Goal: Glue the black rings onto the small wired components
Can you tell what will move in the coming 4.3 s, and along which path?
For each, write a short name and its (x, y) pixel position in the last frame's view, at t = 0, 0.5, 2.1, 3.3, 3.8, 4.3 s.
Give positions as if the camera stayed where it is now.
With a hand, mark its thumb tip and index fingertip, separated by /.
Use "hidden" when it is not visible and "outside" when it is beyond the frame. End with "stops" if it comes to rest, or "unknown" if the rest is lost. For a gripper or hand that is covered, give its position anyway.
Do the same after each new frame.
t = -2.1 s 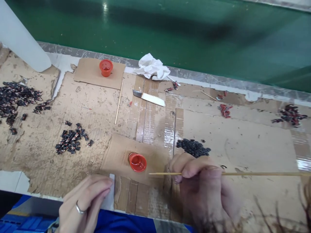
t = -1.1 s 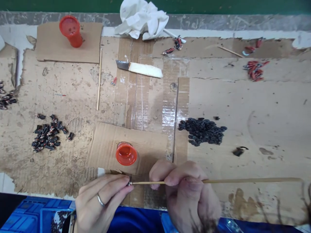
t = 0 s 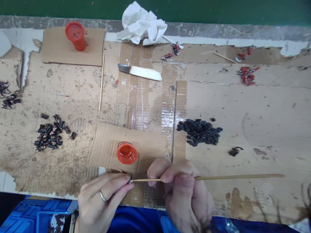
long wooden skewer: (208, 178) outside hidden (180, 205) (159, 196) (203, 219)
small wired component: (130, 181) (129, 192) (154, 195) (110, 204) (102, 203) (147, 220)
small black ring: hidden hidden hidden (126, 170) (137, 184) (155, 207)
left hand: (133, 185)/(131, 180) (119, 191)/(130, 187) (151, 198)/(154, 194) (107, 197)/(115, 197) (101, 196)/(108, 200) (149, 220)/(148, 219)
right hand: (183, 172)/(165, 185) outside/(259, 185) unknown

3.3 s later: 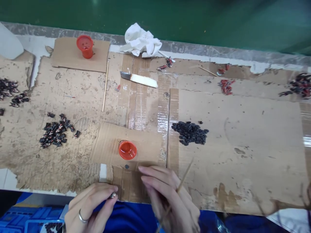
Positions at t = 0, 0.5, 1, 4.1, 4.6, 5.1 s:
long wooden skewer: (175, 195) (156, 190) (194, 203) (227, 190) (207, 178) (214, 167)
small wired component: (113, 195) (106, 194) (147, 208) (217, 149) stops
small wired component: hidden hidden hidden (79, 137) (95, 158) (112, 182)
small black ring: (127, 167) (137, 178) (153, 195) hidden hidden hidden
left hand: (108, 192)/(116, 191) (103, 191)/(110, 194) (148, 210)/(147, 210) (77, 142)/(78, 136) (69, 166)/(80, 158) (103, 188)/(110, 182)
right hand: (147, 183)/(140, 180) (137, 177)/(125, 177) (157, 194)/(162, 202) (174, 168)/(147, 169) (148, 154)/(137, 165) (200, 156)/(169, 171)

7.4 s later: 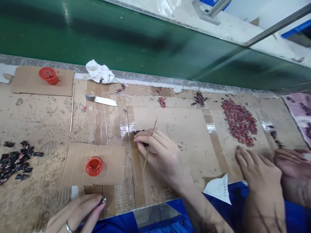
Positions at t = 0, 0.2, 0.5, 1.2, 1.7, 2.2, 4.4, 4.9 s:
long wooden skewer: (150, 145) (160, 185) (150, 193) (150, 193) (150, 193) (152, 194) hidden (142, 195)
small wired component: hidden (116, 204) (127, 206) (128, 206) (130, 206) (135, 213) (118, 188) (117, 188)
small black ring: hidden (136, 178) (129, 203) (130, 205) (131, 204) (136, 212) (118, 187) (117, 186)
right hand: (140, 142)/(136, 146) (137, 178)/(140, 184) (133, 200)/(135, 202) (134, 205)/(133, 204) (133, 207)/(134, 206) (139, 204)/(140, 216) unknown

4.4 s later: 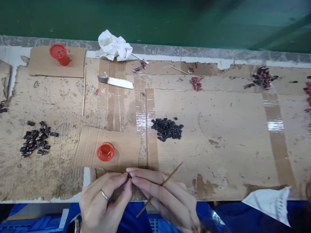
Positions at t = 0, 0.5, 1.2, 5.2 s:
long wooden skewer: hidden (158, 188) (156, 187) (156, 157)
left hand: (126, 179)/(129, 179) (129, 176)/(130, 181) (128, 177)/(131, 173) (71, 182)/(72, 175)

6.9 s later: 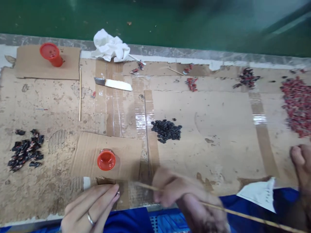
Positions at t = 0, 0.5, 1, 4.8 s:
long wooden skewer: (219, 208) (191, 161) (188, 160) hidden
small wired component: (118, 192) hidden hidden (186, 144)
small black ring: hidden (163, 141) (167, 147) hidden
right hand: (185, 190)/(163, 198) (170, 147)/(167, 149) (173, 149)/(168, 151) unknown

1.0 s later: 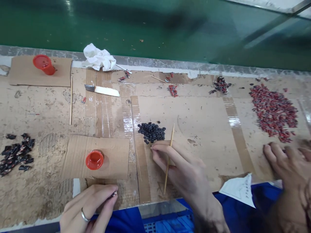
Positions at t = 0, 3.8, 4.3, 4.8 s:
long wooden skewer: (169, 159) hidden (128, 177) (140, 164)

